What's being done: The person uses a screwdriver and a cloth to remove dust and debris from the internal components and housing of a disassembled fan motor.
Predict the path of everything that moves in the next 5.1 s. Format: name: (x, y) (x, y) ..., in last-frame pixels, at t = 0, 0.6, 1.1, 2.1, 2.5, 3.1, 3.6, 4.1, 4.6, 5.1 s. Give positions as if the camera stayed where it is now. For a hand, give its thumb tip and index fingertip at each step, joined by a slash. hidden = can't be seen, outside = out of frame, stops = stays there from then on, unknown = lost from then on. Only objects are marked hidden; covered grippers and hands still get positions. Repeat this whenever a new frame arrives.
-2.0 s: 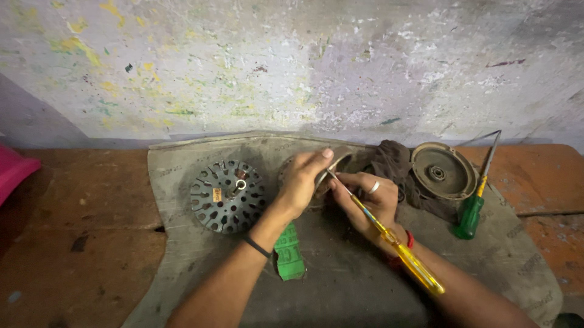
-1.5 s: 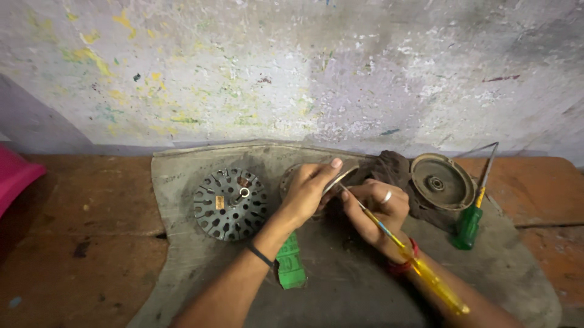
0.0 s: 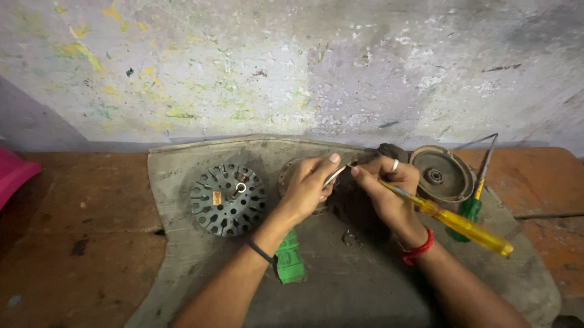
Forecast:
yellow-handled screwdriver: (429, 208) (431, 217) (427, 214) (416, 235) (410, 239) (418, 228) (417, 229) (422, 217) (414, 222) (424, 204)
right hand: (354, 168)/(360, 179) (358, 169)/(361, 178) (348, 179)/(352, 187) (344, 182)/(350, 187) (346, 182)/(350, 184) (352, 176)/(356, 187) (353, 173)/(361, 187) (359, 167)/(362, 178) (359, 167)/(362, 177) (365, 162)/(368, 174)

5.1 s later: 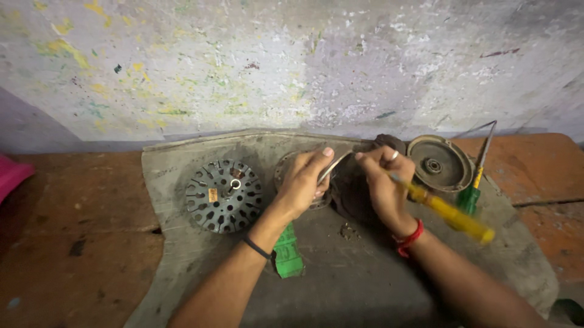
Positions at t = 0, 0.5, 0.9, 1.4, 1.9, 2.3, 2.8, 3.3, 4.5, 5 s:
yellow-handled screwdriver: (422, 196) (410, 216) (414, 218) (412, 222) (395, 232) (397, 230) (412, 224) (395, 237) (417, 219) (418, 216)
left hand: (328, 150)/(325, 178) (328, 150)/(325, 178) (330, 151)/(328, 178) (331, 151)/(329, 176) (331, 150)/(336, 171) (330, 149)/(332, 170) (332, 153)/(333, 176) (329, 151)/(333, 170) (330, 154)/(328, 178) (332, 153)/(330, 179)
right hand: (362, 154)/(365, 167) (354, 161)/(358, 172) (356, 163)/(356, 170) (350, 165)/(356, 175) (333, 190)/(340, 194) (332, 187)/(341, 192) (350, 169)/(350, 176) (334, 189)/(342, 194) (355, 166)/(355, 175) (357, 161)/(357, 167)

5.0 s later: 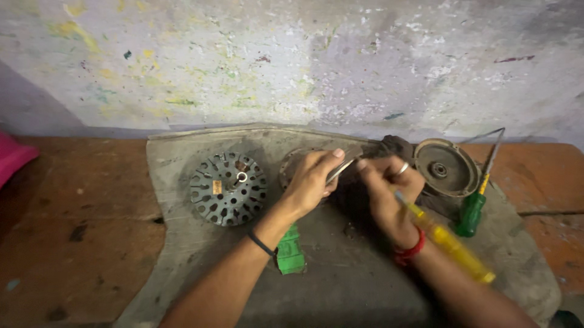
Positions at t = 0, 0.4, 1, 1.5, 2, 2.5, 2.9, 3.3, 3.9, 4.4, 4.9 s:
metal rotor ring: (339, 170) (339, 169) (327, 161) (334, 163) (337, 172) stops
yellow-handled screwdriver: (423, 219) (425, 214) (413, 219) (414, 222) (414, 225) (427, 211) (426, 210) (429, 201) (403, 237) (414, 235) (403, 241)
left hand: (339, 152)/(335, 178) (335, 156)/(338, 178) (323, 151)/(331, 168) (332, 145)/(331, 174) (332, 154)/(335, 173) (330, 154)/(339, 163) (332, 153)/(338, 167) (331, 153)/(338, 167) (331, 155)/(336, 152) (335, 160)/(333, 173) (332, 157)/(336, 152)
right hand: (364, 161)/(363, 167) (364, 160)/(364, 166) (357, 166)/(356, 169) (354, 168)/(356, 171) (350, 171)/(353, 172) (359, 165)/(364, 178) (361, 162)/(364, 173) (367, 152)/(374, 166) (345, 185)/(349, 188) (355, 178)/(355, 183) (338, 189)/(342, 193)

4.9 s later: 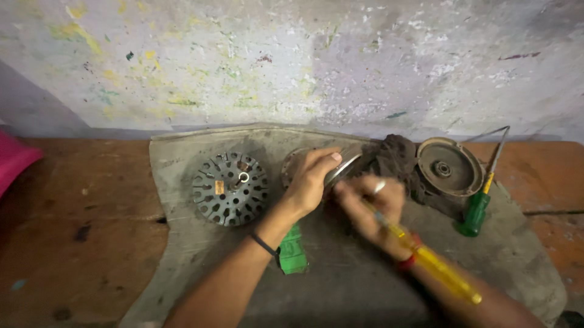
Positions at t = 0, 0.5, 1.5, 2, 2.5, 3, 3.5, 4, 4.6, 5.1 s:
metal rotor ring: (341, 169) (342, 168) (349, 153) (328, 159) (336, 163) (339, 165) stops
yellow-handled screwdriver: (406, 240) (401, 245) (390, 235) (401, 232) (389, 239) (404, 231) (408, 234) (429, 208) (400, 242) (405, 238)
left hand: (335, 154)/(339, 150) (333, 156)/(337, 151) (325, 152)/(332, 146) (326, 142)/(337, 149) (327, 142)/(334, 145) (335, 145)/(345, 153) (339, 148)/(344, 156) (338, 149)/(341, 162) (336, 149)/(345, 153) (336, 150)/(341, 157)
right hand: (341, 187)/(344, 191) (336, 189)/(340, 190) (335, 178)/(341, 180) (341, 177)/(346, 178) (328, 191)/(334, 188) (348, 172)/(351, 173) (347, 184)/(354, 189) (365, 155)/(369, 167) (344, 184)/(353, 192) (343, 181)/(350, 187)

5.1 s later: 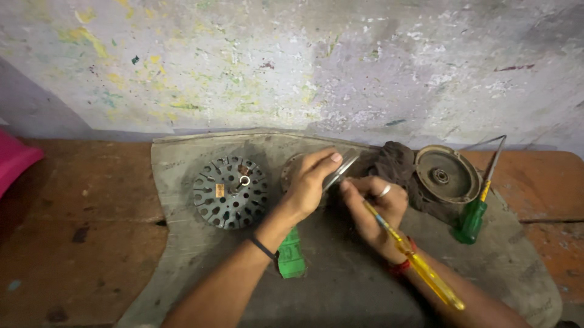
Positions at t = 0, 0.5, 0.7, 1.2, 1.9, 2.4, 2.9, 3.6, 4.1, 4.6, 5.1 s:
metal rotor ring: (339, 171) (335, 172) (336, 172) (335, 173) (321, 159) (325, 157) (331, 161) (325, 157) (330, 164) stops
yellow-handled screwdriver: (401, 243) (386, 250) (375, 256) (375, 256) (373, 247) (372, 241) (376, 242) (377, 243) (379, 243) (393, 231) (396, 234)
left hand: (334, 156)/(339, 163) (331, 151)/(339, 159) (329, 153)/(338, 156) (327, 151)/(336, 153) (317, 148)/(328, 150) (324, 145)/(334, 157) (325, 150)/(338, 152) (325, 148)/(327, 160) (334, 151)/(337, 163) (332, 152)/(336, 161) (329, 154)/(341, 159)
right hand: (340, 187)/(347, 193) (324, 203)/(330, 202) (316, 211)/(328, 211) (319, 209)/(322, 206) (316, 204)/(323, 203) (316, 199)/(323, 199) (320, 198)/(327, 196) (323, 194)/(328, 191) (324, 199)/(329, 195) (341, 174)/(345, 174) (344, 179)/(344, 178)

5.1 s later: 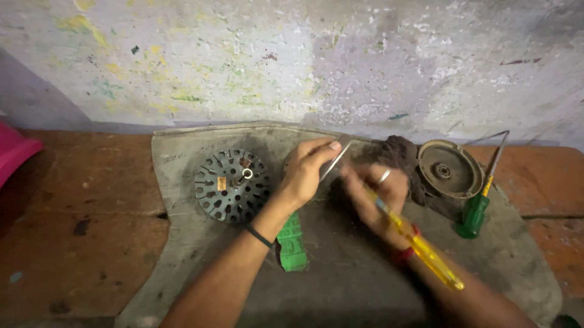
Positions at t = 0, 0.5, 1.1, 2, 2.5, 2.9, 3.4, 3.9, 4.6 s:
metal rotor ring: (334, 160) (308, 146) (297, 141) (338, 177) (340, 203) (355, 167) (349, 168) (347, 174) (344, 180)
yellow-handled screwdriver: (402, 227) (390, 187) (342, 191) stops
dark brown cloth: (396, 163) (396, 163) (396, 163) (369, 175) (382, 223) (376, 198) (365, 198) (365, 197) (398, 182)
left hand: (334, 146)/(346, 152) (289, 120)/(294, 138) (276, 115)/(284, 136) (342, 160)/(348, 171) (350, 171)/(340, 188) (343, 139)/(353, 134) (342, 149)/(335, 160) (361, 175)/(343, 176) (336, 163)/(332, 174)
right hand: (349, 172)/(349, 171) (347, 218)/(348, 207) (353, 179)/(376, 188) (354, 177)/(355, 143) (363, 196)/(360, 196) (385, 147)/(376, 162) (393, 142)/(362, 161) (384, 170)/(362, 157) (451, 135)/(412, 131)

